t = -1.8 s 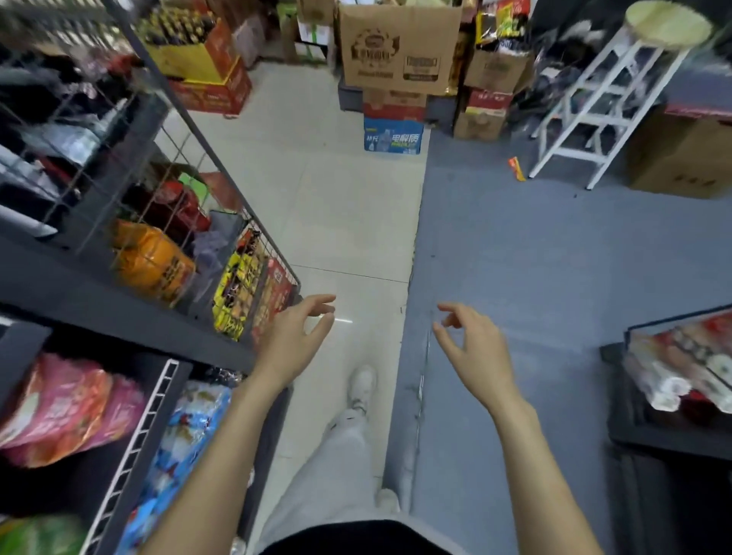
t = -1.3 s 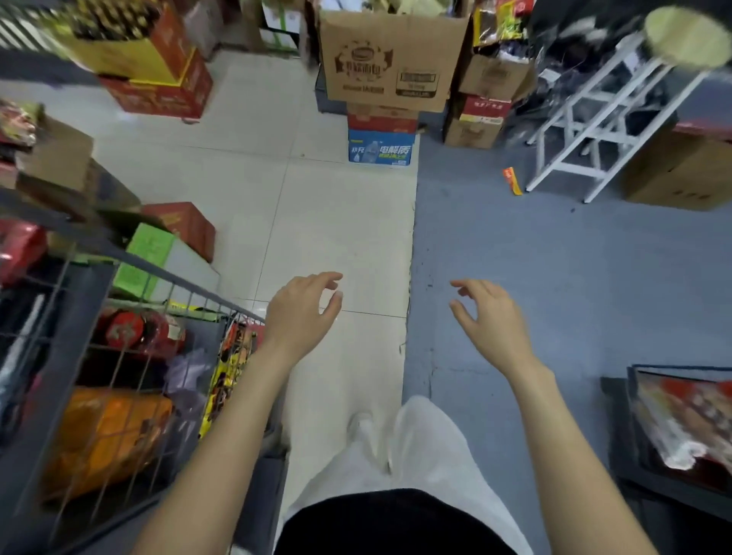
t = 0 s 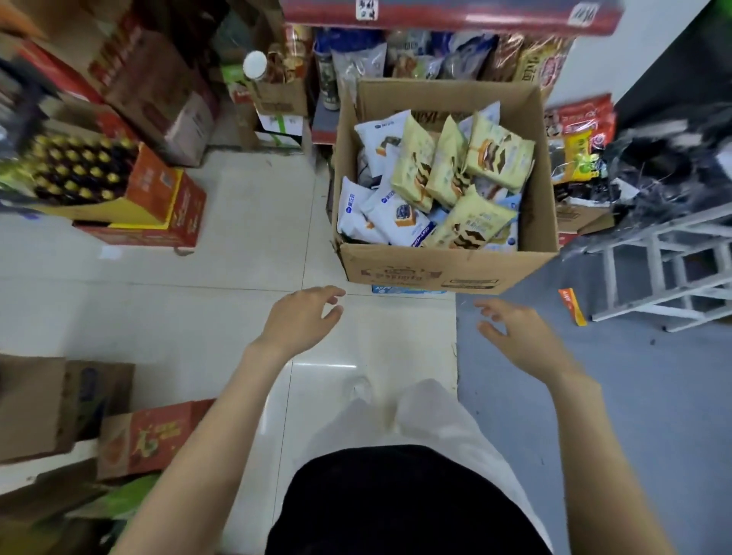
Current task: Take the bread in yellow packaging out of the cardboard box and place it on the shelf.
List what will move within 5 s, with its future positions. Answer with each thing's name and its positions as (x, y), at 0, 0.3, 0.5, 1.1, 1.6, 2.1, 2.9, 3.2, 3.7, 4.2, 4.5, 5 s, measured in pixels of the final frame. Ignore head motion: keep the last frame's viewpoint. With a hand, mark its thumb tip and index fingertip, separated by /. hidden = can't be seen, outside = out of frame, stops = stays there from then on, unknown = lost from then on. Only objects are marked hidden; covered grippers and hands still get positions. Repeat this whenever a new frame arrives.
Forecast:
yellow mousse bread packet: (414, 164) (414, 164) (414, 164) (417, 161) (412, 162) (408, 156) outside outside outside outside outside outside
yellow mousse bread packet: (469, 223) (469, 223) (469, 223) (464, 229) (459, 221) (441, 232) outside outside outside outside outside outside
left hand: (339, 303)/(342, 289) (384, 218)/(389, 209) (397, 189)/(396, 186) (419, 168)/(398, 145) (417, 166)/(394, 145) (407, 158)/(386, 138) outside outside outside outside outside outside
right hand: (478, 322)/(472, 303) (486, 225)/(478, 211) (484, 195)/(479, 179) (490, 228)/(489, 210) (471, 212)/(475, 202) (457, 227)/(457, 212) outside outside outside outside outside outside

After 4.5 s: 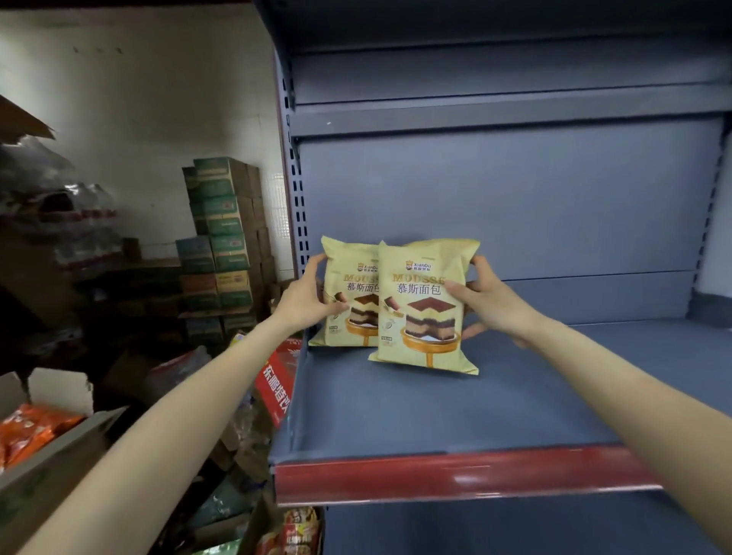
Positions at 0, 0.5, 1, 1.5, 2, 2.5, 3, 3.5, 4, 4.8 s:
yellow mousse bread packet: (352, 294) (316, 295) (316, 295) hidden hidden hidden hidden hidden hidden hidden
yellow mousse bread packet: (424, 306) (366, 309) (353, 307) stops
yellow mousse bread packet: outside outside outside outside outside outside outside outside outside (360, 318)
yellow mousse bread packet: outside outside outside outside outside outside outside outside outside (447, 313)
left hand: (349, 306)/(327, 258) (305, 290)/(297, 273) (429, 465)/(438, 445) outside outside outside outside outside outside (330, 324)/(296, 273)
right hand: (443, 280)/(449, 265) (395, 291)/(418, 263) (511, 481)/(499, 458) outside outside outside outside outside outside (479, 317)/(501, 266)

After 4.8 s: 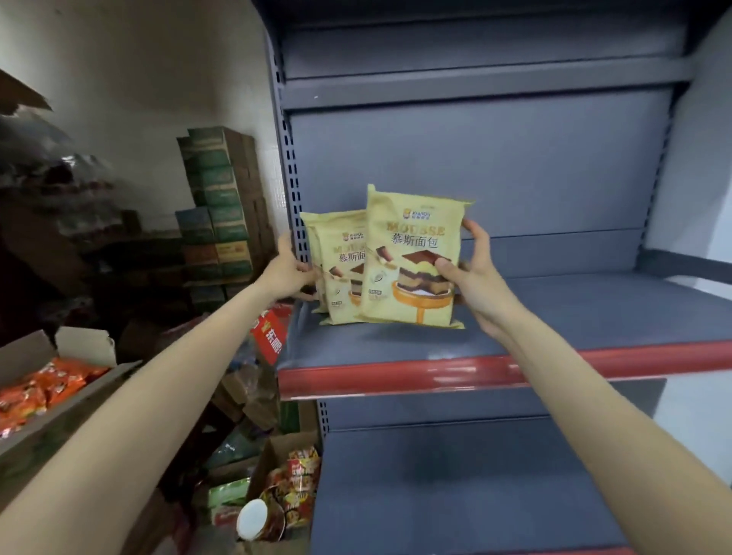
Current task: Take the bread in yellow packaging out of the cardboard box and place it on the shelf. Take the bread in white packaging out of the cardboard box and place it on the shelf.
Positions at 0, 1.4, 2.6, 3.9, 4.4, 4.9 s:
yellow mousse bread packet: (345, 269) hidden hidden (377, 267) stops
yellow mousse bread packet: (412, 259) (344, 285) stops
white chocolate bread packet: outside outside outside outside (670, 311) (487, 252)
white chocolate bread packet: outside outside outside outside outside (605, 239)
left hand: (321, 273)/(291, 232) outside outside outside/(499, 516) (646, 274)/(603, 209) (481, 254)/(477, 222)
right hand: (436, 261)/(456, 221) outside outside outside outside (606, 220)/(634, 188)

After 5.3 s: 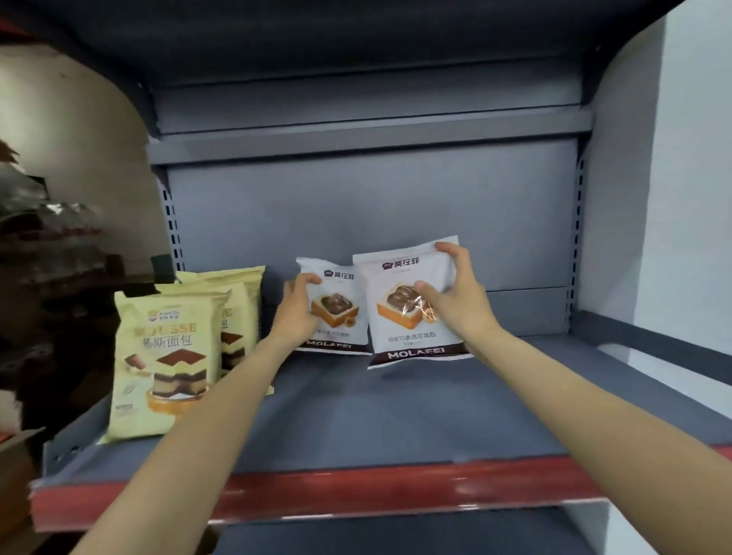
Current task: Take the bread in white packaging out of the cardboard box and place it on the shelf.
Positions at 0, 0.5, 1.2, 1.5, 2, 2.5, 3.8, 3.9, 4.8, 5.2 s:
white chocolate bread packet: (412, 304) (331, 336) (325, 342) (325, 342) (325, 342) (325, 342) (325, 342) (325, 342) (325, 342) hidden
white chocolate bread packet: outside outside outside outside outside outside outside outside (366, 335) (366, 341)
white and blue blueberry bread packet: hidden hidden hidden hidden hidden hidden outside outside (190, 406) (297, 353)
left hand: (310, 315)/(316, 284) (317, 319)/(305, 291) outside outside unknown
right hand: (420, 281)/(435, 247) (356, 316)/(382, 299) outside outside outside outside outside outside (421, 281)/(424, 294) (378, 297)/(383, 298)

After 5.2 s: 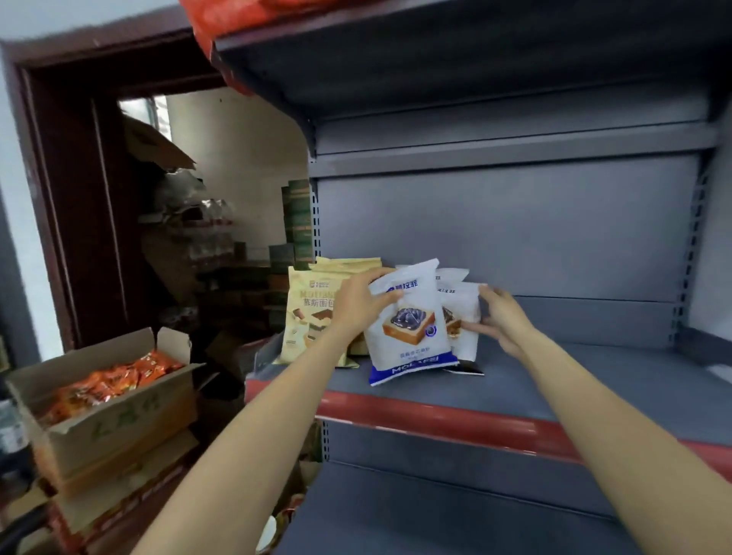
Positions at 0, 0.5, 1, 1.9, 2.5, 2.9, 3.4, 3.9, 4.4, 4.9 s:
white and blue blueberry bread packet: (408, 323) (375, 324) stops
white and blue blueberry bread packet: outside outside outside outside outside (405, 546) (432, 316) (447, 340) (420, 332) (420, 334)
left hand: (405, 290)/(396, 271) (411, 313)/(412, 299) outside outside outside (373, 493)/(367, 469) (407, 280)/(386, 270) (452, 355)/(397, 288) (424, 361)/(389, 301) outside
right hand: (475, 289)/(478, 292) (498, 354)/(487, 331) outside outside outside (532, 517)/(512, 492) (516, 437)/(508, 410) (495, 406)/(489, 370) (504, 427)/(496, 394) outside

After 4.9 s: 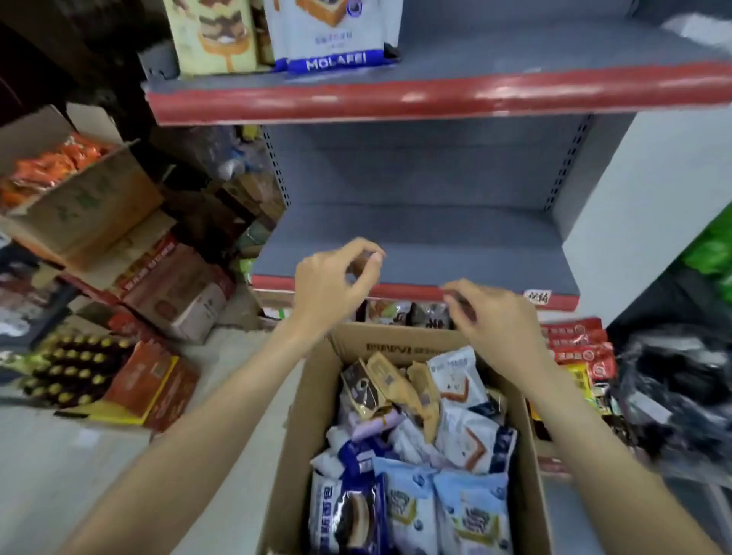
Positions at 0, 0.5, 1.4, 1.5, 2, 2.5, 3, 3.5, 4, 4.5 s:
white blueberry salad toast packet: (457, 379) (457, 379) (467, 390) (466, 393) (450, 357) (400, 328) (414, 86) outside outside outside
white blueberry salad toast packet: (471, 441) (471, 441) (461, 433) (460, 434) (487, 410) (510, 384) (600, 81) outside outside outside
left hand: (376, 249)/(381, 253) (408, 402)/(407, 392) (455, 386)/(452, 373) (450, 389)/(458, 371) (436, 359)/(436, 346) (371, 287)/(378, 293) outside outside outside outside
right hand: (449, 297)/(443, 293) (484, 432)/(485, 409) (482, 433)/(485, 423) (476, 434)/(483, 423) (499, 417)/(514, 409) (541, 390)/(535, 379) (619, 122)/(662, 58) outside outside outside

